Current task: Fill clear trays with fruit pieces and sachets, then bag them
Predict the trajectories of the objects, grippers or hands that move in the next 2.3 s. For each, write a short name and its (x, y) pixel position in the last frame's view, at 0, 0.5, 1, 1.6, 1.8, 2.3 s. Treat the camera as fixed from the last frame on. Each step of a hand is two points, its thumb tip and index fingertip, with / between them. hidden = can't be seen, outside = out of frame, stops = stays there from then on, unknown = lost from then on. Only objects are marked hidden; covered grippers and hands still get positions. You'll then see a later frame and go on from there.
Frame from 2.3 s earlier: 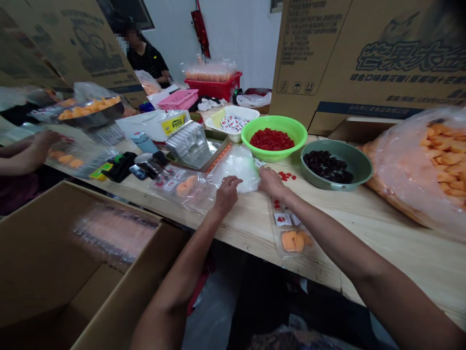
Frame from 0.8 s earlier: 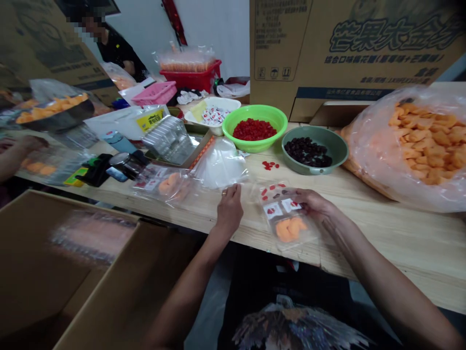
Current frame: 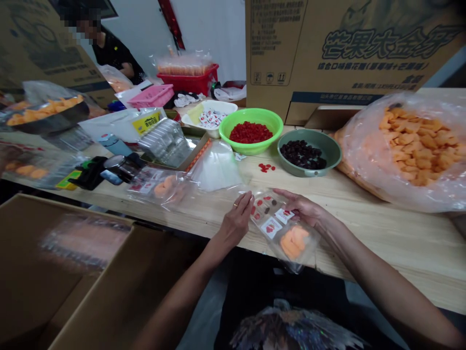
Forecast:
clear tray filled with fruit pieces and sachets: (282, 227) (269, 226) (268, 229) (253, 208) (254, 198) (262, 203)
clear plastic bag: (232, 197) (250, 201) (261, 214) (253, 208) (254, 200) (261, 208)
left hand: (246, 211)/(257, 197) (251, 222)/(260, 206) (269, 241)/(259, 208) (263, 238)/(254, 212) (250, 226)/(254, 222) (241, 235)/(244, 227)
right hand: (285, 211)/(273, 191) (275, 210)/(269, 191) (272, 208)/(275, 207) (263, 219)/(258, 217) (273, 238)/(258, 235) (284, 224)/(277, 215)

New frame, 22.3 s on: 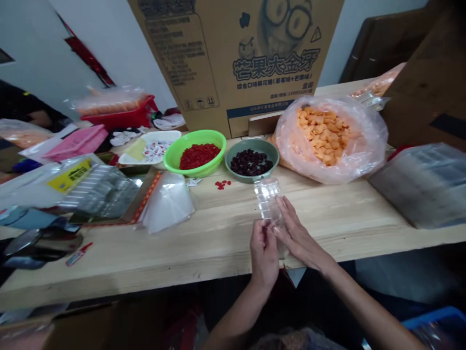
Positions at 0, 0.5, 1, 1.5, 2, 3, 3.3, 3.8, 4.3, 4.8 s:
empty clear plastic tray: (272, 214) (268, 222) (268, 222) (267, 224) (277, 215) (269, 230) (300, 210) (284, 230) (311, 211) (322, 216)
empty clear plastic tray: hidden hidden hidden hidden (252, 226) (229, 223) stops
empty clear plastic tray: hidden hidden hidden hidden hidden hidden (264, 216) (273, 215) stops
left hand: (272, 226)/(274, 227) (268, 228)/(269, 229) (268, 227)/(271, 236) (264, 228)/(266, 240) (243, 226)/(244, 235) (260, 228)/(262, 235) (259, 222)/(257, 222) (281, 227)/(281, 231) (179, 236)/(180, 239) (224, 253)/(217, 234)
right hand: (275, 230)/(279, 198) (273, 228)/(261, 212) (272, 227)/(259, 214) (269, 229)/(259, 210) (275, 222)/(270, 201) unknown

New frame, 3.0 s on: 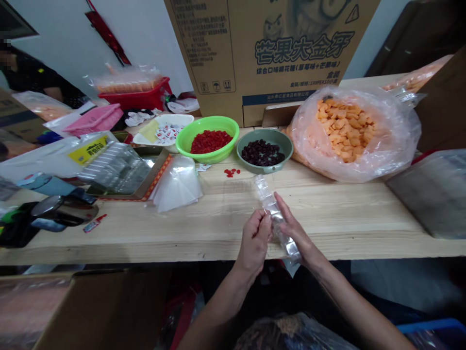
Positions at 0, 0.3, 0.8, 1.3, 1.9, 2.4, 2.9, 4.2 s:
empty clear plastic tray: (277, 220) (310, 204) (292, 221) (323, 205) (334, 211) (355, 210) (355, 211) (340, 207)
empty clear plastic tray: hidden (273, 205) (284, 204) (284, 204) (284, 204) (306, 212) (301, 214) (301, 214)
empty clear plastic tray: hidden hidden hidden (206, 220) (206, 215) (227, 217) (227, 215) (223, 221)
left hand: (272, 214)/(272, 222) (268, 210)/(266, 210) (294, 215)/(292, 219) (190, 213)/(190, 217) (230, 236)/(224, 218) (251, 248)/(251, 244) (248, 245)/(250, 239) (210, 237)/(211, 225)

